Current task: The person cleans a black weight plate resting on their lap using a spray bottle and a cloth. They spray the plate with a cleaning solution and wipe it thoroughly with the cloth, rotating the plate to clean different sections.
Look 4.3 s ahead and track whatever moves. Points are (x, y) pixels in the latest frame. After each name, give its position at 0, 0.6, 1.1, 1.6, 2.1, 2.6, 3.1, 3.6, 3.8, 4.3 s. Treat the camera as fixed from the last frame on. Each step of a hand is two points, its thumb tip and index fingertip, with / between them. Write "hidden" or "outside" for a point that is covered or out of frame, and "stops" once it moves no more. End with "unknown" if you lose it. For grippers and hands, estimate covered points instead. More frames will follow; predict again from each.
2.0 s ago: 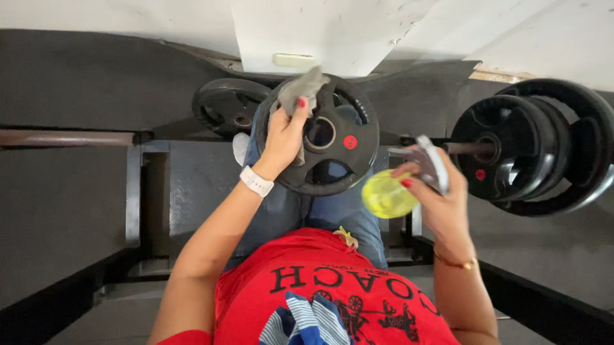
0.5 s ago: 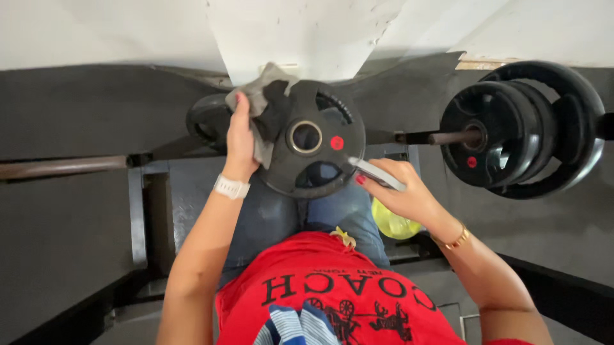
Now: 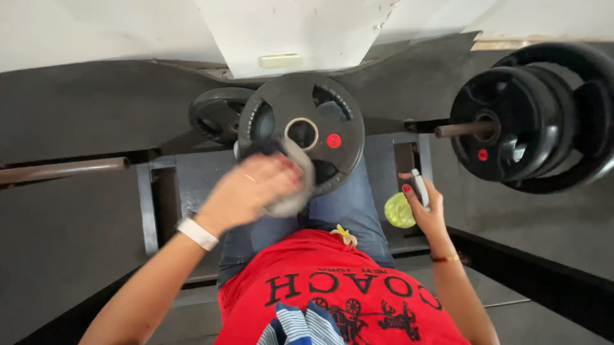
yellow spray bottle: (405, 204) (385, 195) (381, 212) (373, 208) (381, 211) stops
gray and black cloth: (280, 174) (312, 161) (364, 149) (331, 188) (341, 168) (330, 166) (306, 90) (256, 118) (272, 110) (286, 121)
left hand: (270, 193)/(295, 175) (343, 210)/(358, 188) (376, 177)/(378, 172) (321, 179)/(335, 184) (326, 210)/(354, 186) (271, 117)/(251, 89) (226, 125)/(217, 94) (227, 136)/(210, 99) (226, 135)/(207, 99) (235, 129)/(215, 101)
right hand: (401, 185)/(401, 175) (395, 188)/(402, 189) (386, 204)/(394, 208) (374, 208)/(380, 207) (415, 186)/(428, 173) (322, 177)/(316, 152) (298, 66)/(299, 56) (248, 119)/(235, 107) (257, 93)/(258, 89) (276, 134)/(265, 119)

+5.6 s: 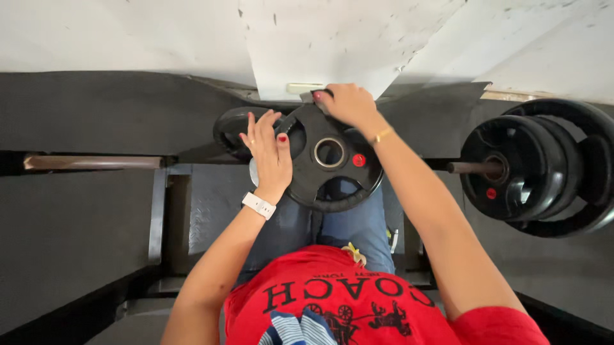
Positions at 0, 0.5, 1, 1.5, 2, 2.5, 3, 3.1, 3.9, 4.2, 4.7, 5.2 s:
gray and black cloth: (321, 97) (364, 124) (356, 113) (362, 123) (354, 121) (365, 186) (353, 188) (365, 140) (284, 146) (324, 207) (337, 211) (324, 200)
left hand: (282, 136)/(279, 115) (280, 134)/(282, 119) (275, 135)/(277, 121) (280, 135)/(283, 121) (284, 132)/(285, 120) (276, 130)/(278, 117) (277, 131)/(281, 118) (279, 131)/(282, 118) (202, 163)/(215, 138) (211, 153)/(227, 131) (314, 111)/(305, 94) (312, 109)/(300, 96)
right hand: (319, 94)/(327, 96) (369, 138)/(378, 122) (358, 114)/(365, 115) (352, 141)/(364, 119) (354, 129)/(343, 102) (378, 194)/(352, 161) (367, 209)/(348, 178) (379, 161)/(368, 125) (300, 157)/(274, 147) (347, 210)/(309, 210) (353, 235)/(327, 217) (333, 219)/(306, 203)

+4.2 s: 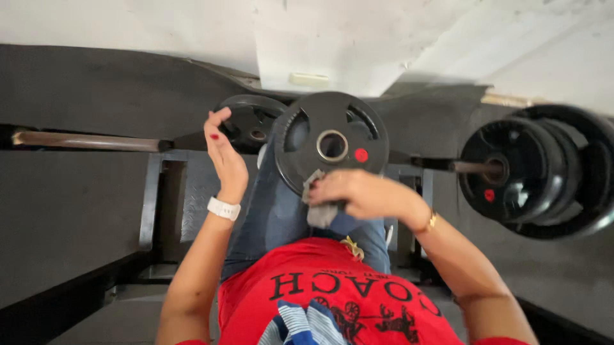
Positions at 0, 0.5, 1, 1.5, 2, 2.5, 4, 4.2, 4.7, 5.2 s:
gray and black cloth: (323, 199) (336, 205) (323, 193) (372, 160) (368, 120) (345, 89) (326, 194) (327, 120) (367, 117) (322, 139)
left hand: (210, 138)/(228, 116) (318, 102)/(309, 84) (316, 100)/(304, 86) (315, 95)/(304, 87) (309, 96)/(292, 81) (266, 96)/(264, 67) (292, 108)/(289, 92) (295, 107)/(291, 94) (291, 108)/(284, 97) (293, 109)/(287, 98)
right hand: (346, 204)/(308, 202) (350, 229)/(325, 211) (332, 213)/(305, 195) (358, 178)/(369, 146) (369, 134)/(377, 105) (336, 89)/(348, 94) (343, 218)/(313, 202) (322, 149)/(320, 114) (371, 141)/(369, 107) (320, 172)/(307, 137)

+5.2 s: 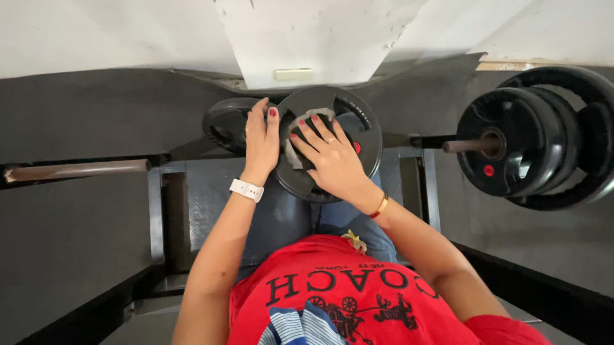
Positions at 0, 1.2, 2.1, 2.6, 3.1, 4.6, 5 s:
black weight plate with red sticker: (327, 144) (323, 143) (322, 144) (319, 143) (326, 142) (332, 114) (334, 111)
gray and black cloth: (309, 137) (293, 83) (328, 162) (277, 195) (339, 200) (387, 89) (295, 109)
left hand: (274, 111)/(267, 100) (271, 110)/(264, 95) (262, 115)/(264, 99) (220, 146)/(227, 113) (288, 198)/(295, 151) (335, 124)/(307, 86) (315, 124)/(291, 99)
right hand: (311, 170)/(292, 137) (295, 94)/(302, 84) (336, 174)/(333, 155) (288, 219)/(262, 199) (338, 232)/(325, 188) (368, 114)/(382, 69) (269, 158)/(275, 100)

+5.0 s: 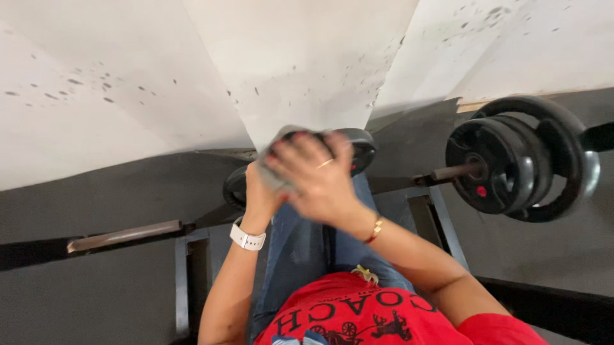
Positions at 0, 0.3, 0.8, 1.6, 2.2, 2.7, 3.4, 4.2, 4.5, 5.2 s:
black weight plate with red sticker: (326, 158) (330, 160) (329, 155) (327, 157) (324, 157) (317, 158) (318, 159) (315, 157) (308, 163) (315, 157)
gray and black cloth: (291, 155) (371, 132) (375, 145) (356, 123) (366, 148) (332, 155) (358, 175) (303, 160) (348, 135) (336, 140)
left hand: (311, 169)/(291, 153) (332, 174)/(307, 158) (331, 164)/(302, 150) (327, 166)/(302, 153) (326, 166)/(299, 150) (292, 141)/(292, 159) (288, 140)/(294, 161) (211, 128)/(304, 133) (228, 130)/(317, 133) (316, 158)/(304, 131)
right hand: (275, 193)/(276, 151) (382, 127)/(377, 129) (379, 123)/(382, 125) (357, 121)/(356, 113) (374, 117)/(380, 127) (335, 168)/(335, 144) (364, 172)/(356, 139) (296, 181)/(281, 173) (361, 141)/(343, 114) (341, 141)/(323, 118)

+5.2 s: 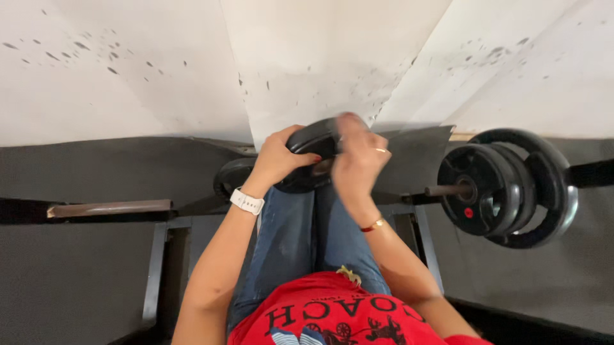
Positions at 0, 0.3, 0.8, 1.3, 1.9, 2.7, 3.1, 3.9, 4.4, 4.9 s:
black weight plate with red sticker: (319, 157) (324, 155) (330, 149) (325, 155) (330, 157) (334, 159) (338, 153) (326, 167) (317, 174) (330, 165)
gray and black cloth: (345, 142) (350, 135) (322, 150) (366, 159) (369, 176) (365, 137) (343, 143) (371, 154) (347, 140) (359, 144)
left hand: (322, 158)/(314, 130) (322, 159)/(315, 132) (311, 145)/(305, 127) (320, 156)/(308, 131) (324, 162)/(313, 135) (325, 168)/(315, 147) (326, 169)/(314, 147) (310, 182)/(298, 160) (307, 195)/(296, 158) (315, 162)/(303, 163)
right hand: (350, 144)/(337, 119) (363, 148)/(350, 119) (306, 151)/(285, 137) (366, 152)/(371, 132) (369, 162)/(362, 142) (373, 127)/(366, 135) (274, 148)/(284, 154) (380, 133)/(375, 142) (340, 136)/(353, 150) (360, 129)/(358, 134)

